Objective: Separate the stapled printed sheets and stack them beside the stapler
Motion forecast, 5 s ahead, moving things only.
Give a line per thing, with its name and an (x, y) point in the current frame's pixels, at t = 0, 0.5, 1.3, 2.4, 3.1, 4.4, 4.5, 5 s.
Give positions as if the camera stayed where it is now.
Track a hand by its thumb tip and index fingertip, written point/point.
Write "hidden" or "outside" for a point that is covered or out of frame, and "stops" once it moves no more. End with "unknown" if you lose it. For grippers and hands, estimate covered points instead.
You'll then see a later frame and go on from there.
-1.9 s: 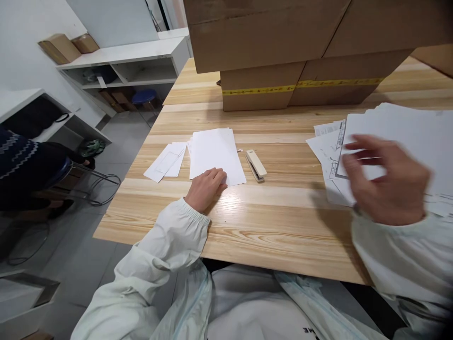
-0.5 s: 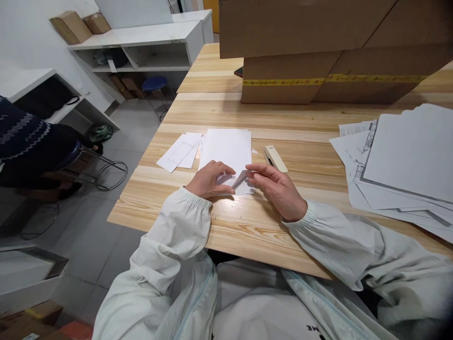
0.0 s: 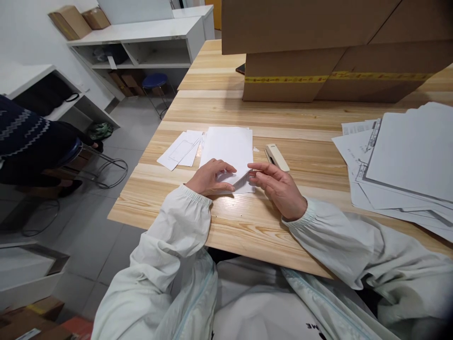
white printed sheet with blank back: (229, 155) (230, 156) (249, 157) (277, 180) (404, 46) (267, 156) (260, 162) (246, 161)
printed sheet with oval stamp: hidden hidden hidden (226, 199) (245, 185) (242, 189) (242, 203) hidden
left hand: (235, 190)/(235, 174) (229, 179)/(226, 180) (176, 141)/(178, 133) (227, 163)/(228, 157) (230, 166)/(233, 164) (217, 153)/(225, 149) (215, 151)/(224, 148) (220, 156)/(226, 152)
right hand: (256, 173)/(251, 167) (254, 175)/(253, 167) (270, 164)/(266, 171) (319, 166)/(304, 148) (360, 106)/(372, 107) (294, 171)/(282, 155) (290, 173)/(277, 161) (299, 170)/(304, 136)

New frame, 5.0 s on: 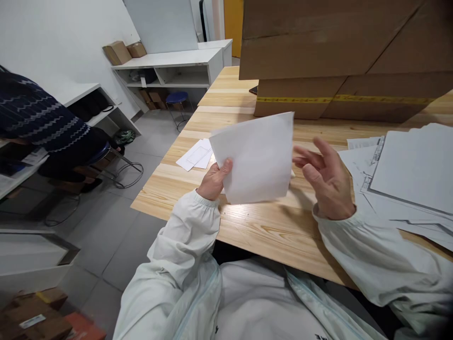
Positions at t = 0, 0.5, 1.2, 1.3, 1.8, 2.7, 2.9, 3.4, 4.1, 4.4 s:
white printed sheet with blank back: (255, 158) (308, 181) (306, 186) (305, 186) (303, 166) (328, 238) (333, 236) (331, 220) (329, 232) (327, 232)
left hand: (233, 156)/(238, 154) (283, 189)/(278, 181) (298, 186)/(288, 178) (295, 184)/(285, 178) (290, 177)/(277, 170) (294, 217)/(278, 186) (298, 221)/(302, 210) (294, 205)/(301, 198) (292, 204)/(297, 197) (295, 204)/(296, 196)
right hand: (300, 171)/(305, 144) (306, 198)/(308, 188) (313, 195)/(319, 180) (314, 194)/(319, 180) (304, 196)/(301, 188) (343, 232)/(333, 201) (353, 235)/(342, 207) (369, 230)/(357, 202) (267, 149)/(258, 148) (261, 155)/(255, 150)

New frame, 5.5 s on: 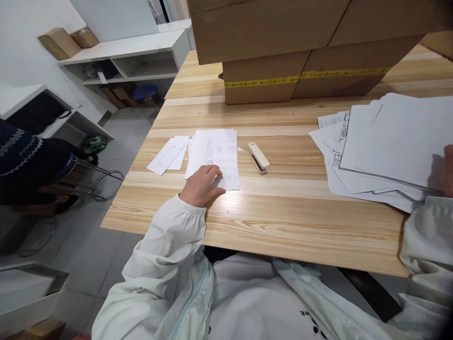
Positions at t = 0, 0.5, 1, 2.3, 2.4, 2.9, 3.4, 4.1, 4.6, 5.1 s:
white printed sheet with blank back: (411, 142) (369, 151) stops
printed sheet with oval stamp: (214, 156) (214, 156) (214, 155) (211, 155) (211, 156) (210, 155) (211, 155) (211, 156) (209, 167) (227, 146)
left hand: (221, 190)/(220, 179) (223, 185)/(221, 176) (223, 183)/(222, 177) (221, 181)/(221, 177) (221, 180)/(221, 177) (223, 179)/(223, 179) (222, 178)/(222, 178) (218, 180)/(223, 180) (166, 154)/(169, 151) (170, 155)/(175, 152)
right hand: (307, 169)/(293, 175) (242, 157)/(237, 160) (237, 154)/(233, 158) (224, 176)/(228, 173) (221, 178)/(228, 174) (218, 178)/(229, 171) (222, 174)/(227, 170) (229, 173)/(229, 151) (236, 171)/(230, 168) (249, 141)/(252, 137)

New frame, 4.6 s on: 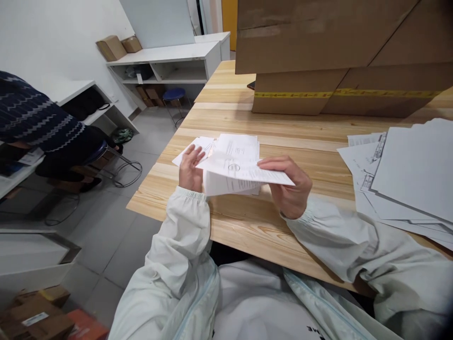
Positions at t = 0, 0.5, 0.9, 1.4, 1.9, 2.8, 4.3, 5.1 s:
printed sheet with oval stamp: (241, 166) (259, 149) (412, 30) outside (239, 149) (275, 112) (280, 119) (274, 167)
printed sheet with oval stamp: (230, 185) hidden hidden hidden (254, 187) (261, 187) (254, 181) hidden
cream stapler: (283, 163) (283, 163) (293, 174) (307, 176) hidden hidden (293, 169) (293, 169)
left hand: (196, 149)/(197, 148) (198, 152)/(201, 150) (270, 180)/(278, 170) (283, 171)/(298, 178) unknown
right hand: (263, 174)/(259, 170) (283, 146)/(286, 143) outside unknown

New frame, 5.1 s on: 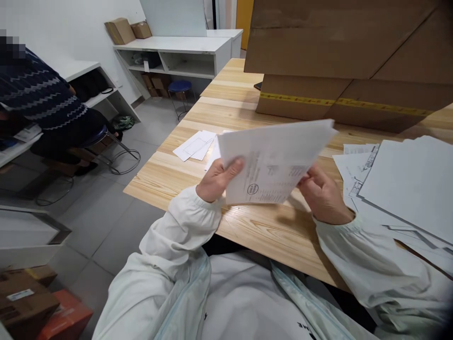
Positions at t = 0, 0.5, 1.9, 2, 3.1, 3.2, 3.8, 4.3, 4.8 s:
printed sheet with oval stamp: (270, 163) (306, 191) (335, 196) (341, 197) (311, 198) (310, 196) (311, 201) (317, 204) (321, 188)
left hand: (244, 158)/(251, 155) (297, 190)/(292, 185) (365, 190)/(316, 157) (371, 189)/(320, 156) (299, 175)/(291, 170) (299, 175)/(291, 170) (298, 176)/(293, 170) (302, 177)/(300, 176) (301, 169)/(295, 169)
right hand: (294, 185)/(295, 162) (302, 201)/(309, 192) (319, 204)/(334, 196) (325, 203)/(343, 195) (405, 185)/(408, 187) (412, 185)/(410, 188) (400, 186)/(405, 189) (413, 187)/(418, 192) (335, 198)/(343, 189)

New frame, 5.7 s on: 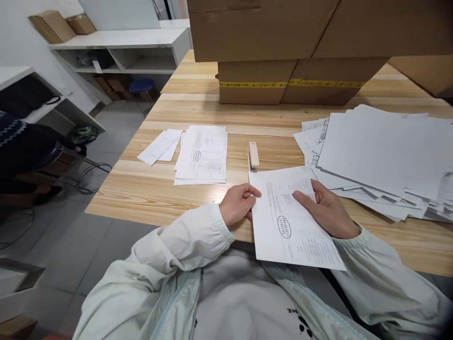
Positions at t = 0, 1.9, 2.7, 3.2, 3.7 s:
printed sheet with oval stamp: (292, 216) (281, 185) (355, 145) stops
left hand: (254, 201)/(261, 197) (232, 174)/(237, 175) (208, 178)/(210, 171) (204, 175)/(216, 165) (206, 167)/(217, 162)
right hand: (296, 191)/(294, 183) (331, 183)/(286, 191) unknown

